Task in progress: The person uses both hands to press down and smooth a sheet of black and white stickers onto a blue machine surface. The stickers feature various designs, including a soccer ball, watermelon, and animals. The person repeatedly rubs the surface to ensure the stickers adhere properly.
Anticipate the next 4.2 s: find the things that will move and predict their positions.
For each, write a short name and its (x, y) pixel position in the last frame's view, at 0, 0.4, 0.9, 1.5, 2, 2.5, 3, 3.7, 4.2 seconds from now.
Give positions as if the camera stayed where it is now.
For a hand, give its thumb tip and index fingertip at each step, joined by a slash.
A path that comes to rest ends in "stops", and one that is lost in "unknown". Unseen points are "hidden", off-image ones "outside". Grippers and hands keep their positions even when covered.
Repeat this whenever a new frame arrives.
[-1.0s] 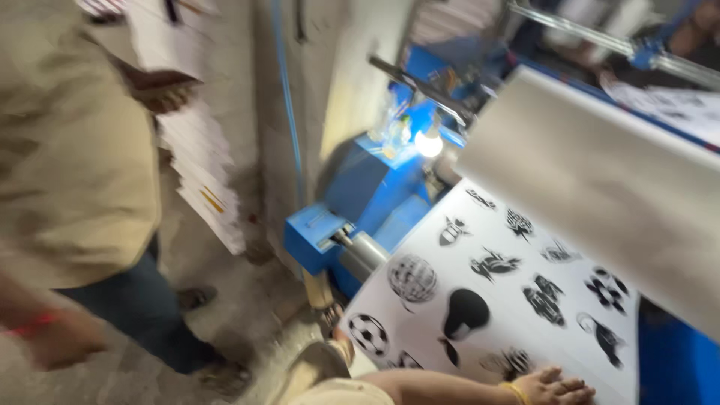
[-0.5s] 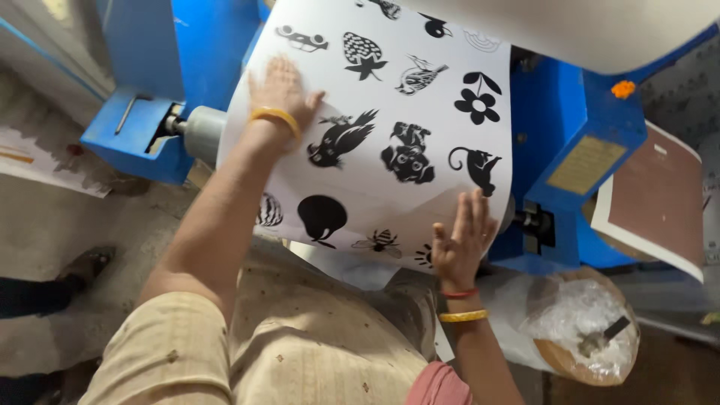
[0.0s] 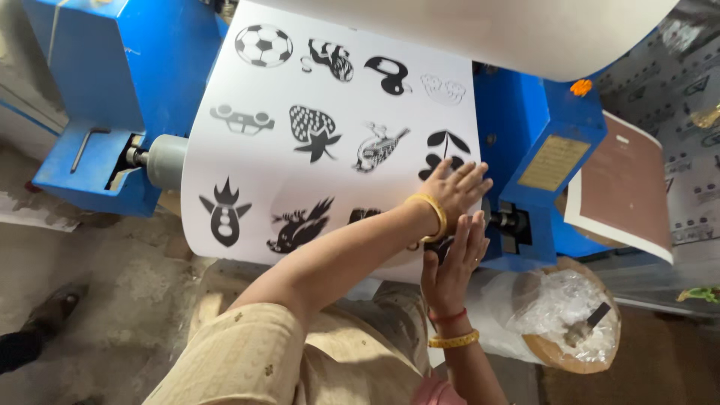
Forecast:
left hand: (478, 213)/(483, 166) (303, 91)/(273, 55) (231, 225)/(177, 189) (244, 247)/(192, 206) (269, 274)/(229, 228) (260, 282)/(229, 235) (261, 183)/(226, 137) (482, 213)/(485, 167) (263, 70)/(221, 40)
right hand: (429, 251)/(464, 217) (430, 217)/(458, 185) (256, 142)/(279, 101) (383, 106)/(410, 87) (314, 95)/(348, 62) (286, 100)/(301, 67) (476, 183)/(510, 160) (413, 252)/(458, 224) (416, 258)/(460, 227)

